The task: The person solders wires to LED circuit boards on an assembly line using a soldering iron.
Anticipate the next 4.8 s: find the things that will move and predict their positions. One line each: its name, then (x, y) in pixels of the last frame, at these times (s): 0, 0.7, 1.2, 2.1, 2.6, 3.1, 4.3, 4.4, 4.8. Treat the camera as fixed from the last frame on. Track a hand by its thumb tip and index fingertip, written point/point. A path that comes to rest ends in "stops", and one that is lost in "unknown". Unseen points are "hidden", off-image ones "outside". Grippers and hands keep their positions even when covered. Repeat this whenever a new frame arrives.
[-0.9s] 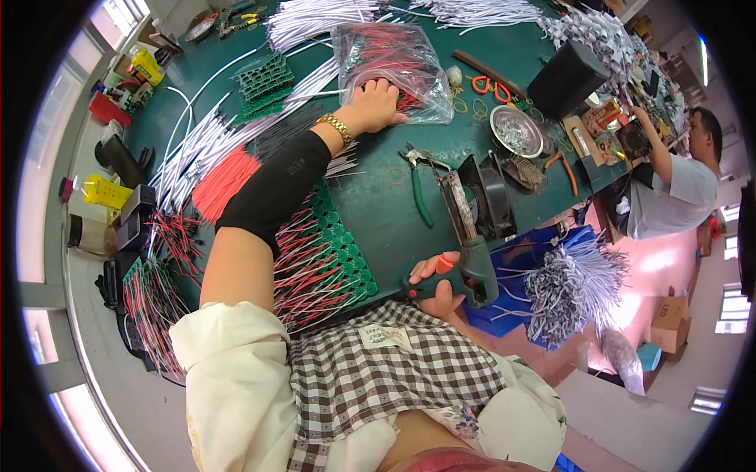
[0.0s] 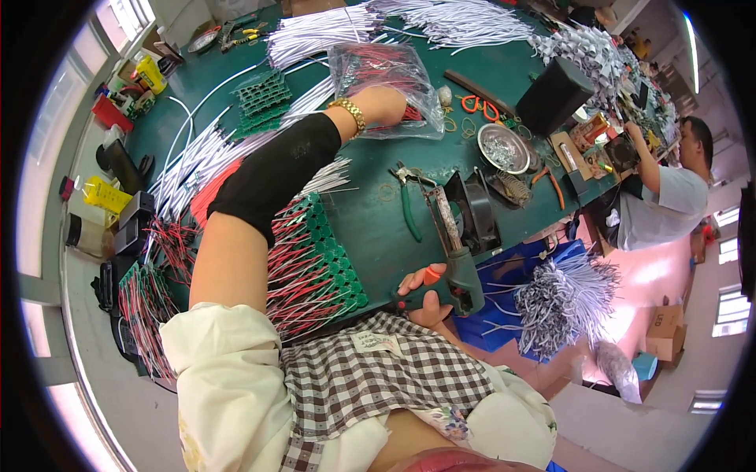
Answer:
dark green soldering gun: (458, 267) (459, 266) (466, 262) (470, 256) (447, 242) (417, 242) (423, 241) (430, 232) (403, 198)
bunch of red and black wires: (404, 111) (334, 126) (164, 210) (176, 248) stops
single red and black wire lead: hidden hidden (210, 284) (257, 236) (289, 205) (307, 221) (301, 222) hidden hidden
left hand: (394, 114)/(390, 117) (325, 136)/(316, 151) (173, 218)/(182, 231) (199, 280)/(195, 279) (285, 204)/(279, 200) (307, 222)/(303, 218) (306, 226)/(303, 225) (313, 221)/(311, 224) (357, 237)/(363, 255)
right hand: (430, 295)/(435, 264) (428, 292)/(431, 261) (442, 287)/(443, 254) (451, 281)/(447, 252) (432, 278)/(423, 250) (403, 289)/(398, 258) (405, 282)/(403, 255) (401, 273)/(403, 246) (381, 251)/(382, 213)

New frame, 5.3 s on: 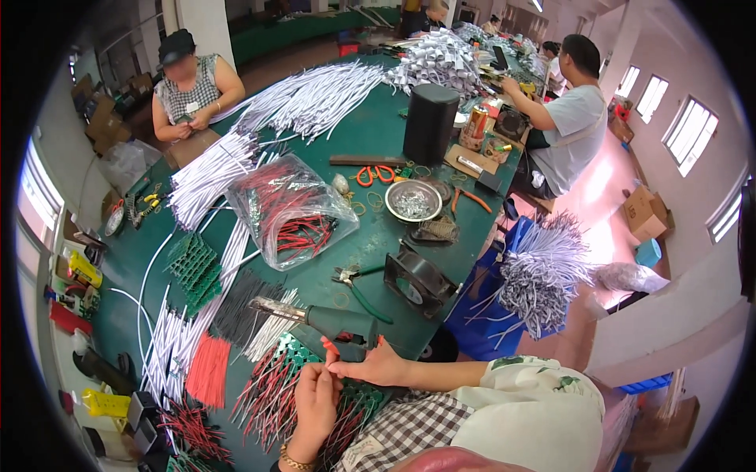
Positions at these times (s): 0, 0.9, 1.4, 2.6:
dark green soldering gun: (331, 322) (341, 323) (332, 339) (338, 332)
right hand: (333, 368)/(324, 340) (342, 371)/(334, 347) (339, 376)/(333, 364) (340, 374)/(334, 355)

